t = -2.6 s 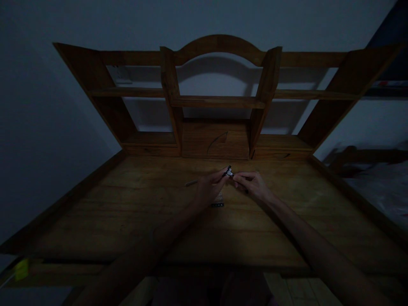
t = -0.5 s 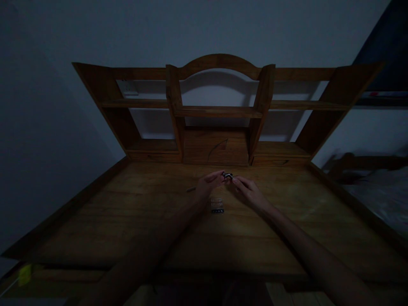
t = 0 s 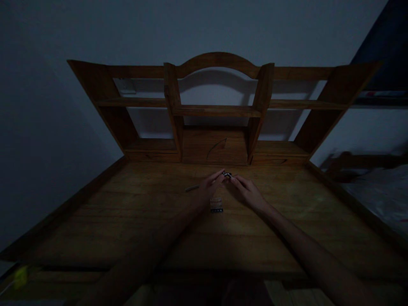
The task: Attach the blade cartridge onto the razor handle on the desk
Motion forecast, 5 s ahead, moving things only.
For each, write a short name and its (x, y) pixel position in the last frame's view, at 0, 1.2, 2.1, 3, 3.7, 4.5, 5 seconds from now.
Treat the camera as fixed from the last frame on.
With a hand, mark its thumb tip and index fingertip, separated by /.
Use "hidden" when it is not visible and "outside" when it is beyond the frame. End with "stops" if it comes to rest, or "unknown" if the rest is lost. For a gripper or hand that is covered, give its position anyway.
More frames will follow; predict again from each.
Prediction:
left hand: (223, 177)/(225, 170) (227, 182)/(223, 177) (226, 182)/(224, 180) (225, 181)/(225, 178) (225, 181)/(228, 182) (220, 175)/(224, 177) (219, 176)/(222, 176)
right hand: (234, 179)/(228, 183) (232, 181)/(227, 189) (232, 182)/(226, 187) (234, 181)/(230, 186) (236, 179)/(234, 178) (232, 184)/(228, 181) (233, 184)/(228, 182)

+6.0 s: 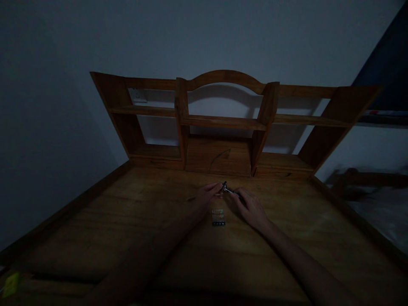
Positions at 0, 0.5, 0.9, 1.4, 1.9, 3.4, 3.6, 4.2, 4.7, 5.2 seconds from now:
black and silver razor: (232, 192) (234, 190) (246, 182) (247, 187) (247, 198) (223, 208) (223, 209) (222, 209) (224, 203) (223, 203)
thin long-handled brush: (206, 194) (207, 194) (210, 194) (214, 195) (214, 193) stops
left hand: (223, 185)/(224, 187) (222, 185)/(227, 188) (216, 193)/(218, 186) (215, 196)/(220, 189) (217, 192)/(221, 189) (213, 188)/(217, 186) stops
right hand: (234, 196)/(231, 196) (238, 193)/(233, 194) (247, 187)/(244, 183) (244, 193)/(244, 190) (247, 204)/(249, 205) (221, 216)/(221, 215) (221, 216)/(222, 216) (217, 215)/(222, 217) (218, 217)/(221, 211) (221, 216)/(219, 210)

